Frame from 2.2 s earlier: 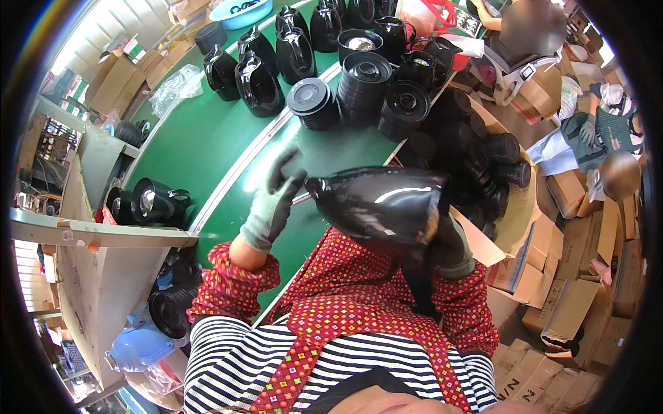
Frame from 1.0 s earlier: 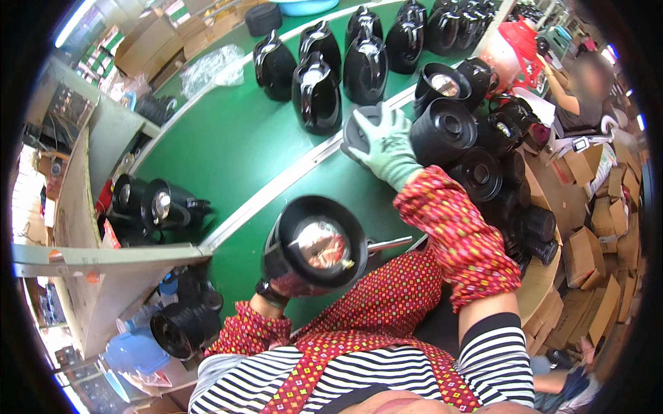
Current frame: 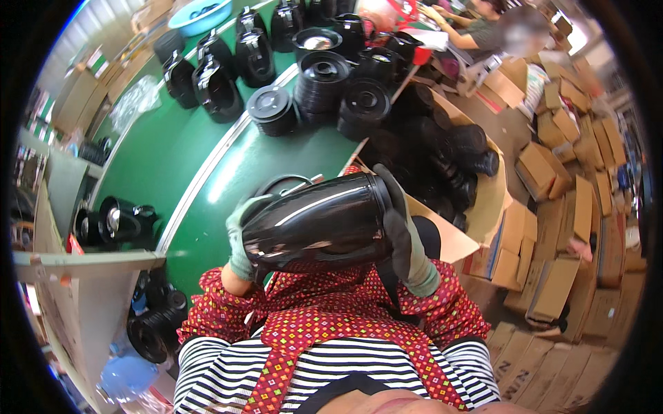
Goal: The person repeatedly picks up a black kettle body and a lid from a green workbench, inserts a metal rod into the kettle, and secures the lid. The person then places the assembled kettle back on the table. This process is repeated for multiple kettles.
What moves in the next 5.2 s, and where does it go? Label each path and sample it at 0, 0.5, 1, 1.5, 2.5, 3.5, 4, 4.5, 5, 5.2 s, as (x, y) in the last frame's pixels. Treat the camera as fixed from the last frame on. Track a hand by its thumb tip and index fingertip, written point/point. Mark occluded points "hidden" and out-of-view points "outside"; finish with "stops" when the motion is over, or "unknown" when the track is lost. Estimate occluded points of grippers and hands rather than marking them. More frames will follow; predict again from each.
black kettle body: (316, 225) (342, 232) (356, 240) (355, 249) (337, 247) (361, 233) (358, 227) (402, 245) (384, 254) (391, 248)
round black lid: (387, 215) (417, 237) (423, 251) (420, 256) (407, 260) hidden hidden (428, 225) (385, 227) (393, 223)
metal T-handle tool: (309, 181) (309, 181) (309, 181) (309, 181) (309, 181) (309, 181) (309, 181) (309, 181) (318, 185) (372, 183)
left hand: (284, 225)/(279, 197) (296, 225)/(289, 193) (316, 237)/(297, 196) (319, 241)/(317, 202) (334, 255)/(350, 221) (330, 263)/(362, 205) (339, 260)/(357, 223) (298, 253)/(299, 209) (287, 210)/(300, 180) (337, 215)/(356, 177)
right hand: (384, 205)/(371, 171) (421, 229)/(394, 174) (429, 234)/(396, 193) (426, 217)/(388, 198) (375, 312)/(389, 247) (370, 263)/(369, 221) (375, 253)/(388, 207) (419, 224)/(423, 207) (399, 234)/(388, 207) (386, 189)/(379, 162)

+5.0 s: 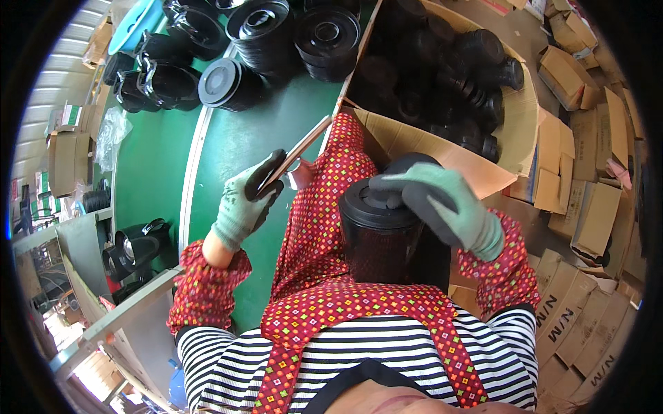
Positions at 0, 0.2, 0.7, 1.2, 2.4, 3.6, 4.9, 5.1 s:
black kettle body: (380, 240) (389, 228) (389, 228) (389, 228) (389, 228) (389, 228) (389, 228) (389, 223)
round black lid: (379, 202) (389, 194) hidden hidden (378, 224) (393, 196) (387, 200) (393, 188)
metal T-handle tool: (297, 155) (342, 156) (395, 155) (387, 167) (380, 182) (393, 160) (398, 163) (348, 127)
left hand: (277, 188)/(280, 152) (313, 200)/(328, 144) (459, 237)/(482, 193) (491, 225)/(482, 169) (353, 193)/(366, 169) (355, 156)/(371, 138) (383, 156)/(383, 148) (316, 139)/(319, 135)
right hand: (401, 206)/(380, 174) (377, 145)/(357, 113) (376, 169)/(364, 144) (364, 179)/(358, 151) (396, 194)/(397, 158) (402, 144)/(412, 146) (392, 173)/(410, 147) (408, 210)/(415, 153)

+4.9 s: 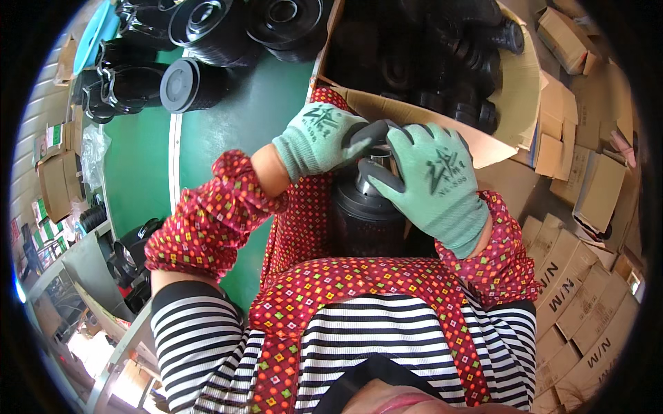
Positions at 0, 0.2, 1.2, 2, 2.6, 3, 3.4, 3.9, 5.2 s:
black kettle body: (368, 228) (367, 231) (145, 145) (138, 110) stops
black kettle body: (140, 245) (140, 245) (140, 245) (139, 242) (158, 221) (251, 205) (230, 240) (202, 212) (284, 247)
round black lid: (179, 85) (179, 85) (179, 85) (179, 85) (179, 85) (179, 85) (179, 85) (189, 76) (381, 211)
metal T-handle tool: (377, 155) (322, 111) (232, 173) stops
left hand: (362, 143)/(362, 130) (288, 130)/(292, 123) (155, 173)/(158, 165) (154, 230)/(138, 246) (203, 239)/(184, 240) (200, 223)/(190, 199) (222, 208)/(236, 174) (199, 210)/(203, 184) (242, 230)/(188, 202)
right hand: (371, 168)/(389, 135) (391, 206)/(394, 147) (283, 137)/(279, 126) (286, 144)/(279, 140) (180, 216)/(201, 152) (323, 195)/(287, 155) (210, 216)/(201, 179) (189, 97)/(170, 73) (351, 166)/(309, 159)

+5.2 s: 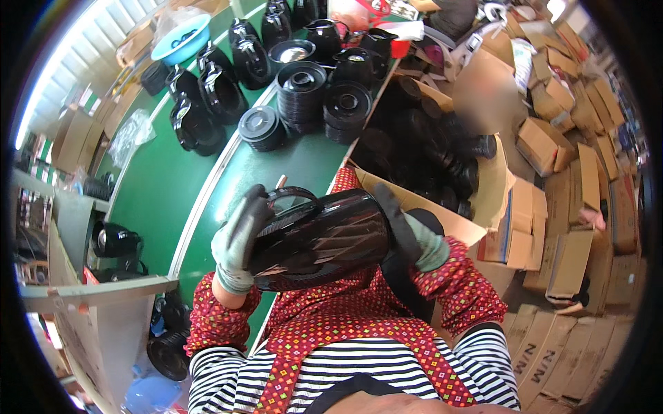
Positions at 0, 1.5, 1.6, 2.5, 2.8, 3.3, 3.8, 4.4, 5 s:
black kettle body: (321, 240) (342, 243) (343, 240) (332, 239) (332, 230) (350, 234) (353, 217) (376, 273) (395, 233)
round black lid: (394, 228) (408, 244) (409, 241) (406, 238) (390, 227) hidden hidden (386, 240) (398, 207)
metal T-handle tool: (280, 185) (280, 185) (280, 185) (280, 185) (280, 185) (280, 185) (280, 185) (268, 208) (388, 197)
left hand: (280, 231)/(252, 187) (329, 250)/(335, 212) (327, 247)/(332, 209) (322, 250)/(326, 220) (297, 214)/(291, 191) (328, 278)/(341, 207) (343, 261)/(338, 222) (262, 240)/(252, 201) (365, 193)/(369, 181)
right hand: (383, 188)/(345, 195) (399, 276)/(404, 210) (404, 270)/(405, 203) (389, 269)/(389, 214) (395, 228)/(390, 194) (374, 270)/(361, 221) (398, 238)/(404, 200) (364, 239)/(377, 227) (376, 180)/(367, 168)

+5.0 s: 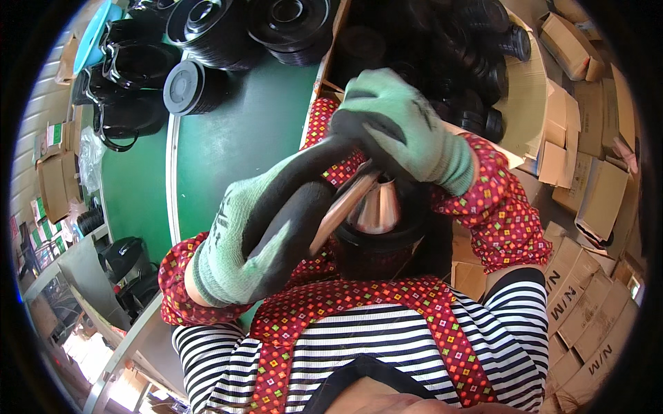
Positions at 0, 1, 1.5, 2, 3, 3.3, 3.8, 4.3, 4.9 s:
black kettle body: (378, 248) (378, 248) (378, 248) (378, 248) (364, 173) (219, 184) (115, 137) (116, 123) (116, 123)
black kettle body: (124, 257) (124, 257) (124, 257) (124, 257) (124, 257) (124, 257) (124, 257) (114, 259) (120, 219)
round black lid: (379, 215) (400, 222) (380, 220) (368, 208) (418, 90) hidden hidden hidden hidden
metal T-handle tool: (365, 188) (389, 191) (377, 180) (375, 164) (228, 198) stops
left hand: (314, 205)/(329, 158) (366, 248)/(390, 179) (376, 174)/(366, 109) (359, 140)/(370, 125) (288, 233)/(239, 190) (221, 249)/(218, 231) (113, 148)/(119, 148) (118, 218)/(110, 247) (155, 224)/(140, 223)
right hand: (348, 137)/(332, 115) (378, 169)/(363, 148) (380, 162)/(374, 141) (399, 193)/(390, 136) (442, 107)/(419, 98) (284, 110)/(266, 121) (281, 177)/(263, 155) (284, 173)/(270, 156) (171, 197)/(190, 136)

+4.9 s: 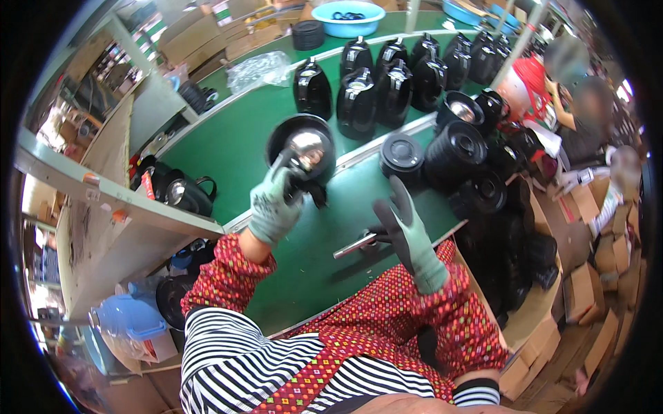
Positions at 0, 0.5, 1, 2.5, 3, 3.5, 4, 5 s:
black kettle body: (301, 153) (419, 245) (352, 260) (407, 290) (440, 312) (456, 326) (453, 326) (437, 293)
round black lid: (402, 151) (402, 151) (402, 151) (473, 306) (489, 340) (497, 350) (483, 345) hidden
left hand: (298, 190)/(297, 174) (345, 225)/(352, 215) (343, 236)/(364, 232) (375, 277)/(382, 254) (397, 298)/(406, 262) (421, 307)/(440, 280) (420, 294)/(438, 271) (425, 266)/(441, 245)
right hand: (378, 205)/(395, 186) (465, 265)/(439, 238) (385, 177)/(379, 162) (462, 313)/(467, 266) (488, 339)/(489, 286) (511, 325)/(487, 290) (500, 322)/(484, 290) (439, 325)/(473, 287)

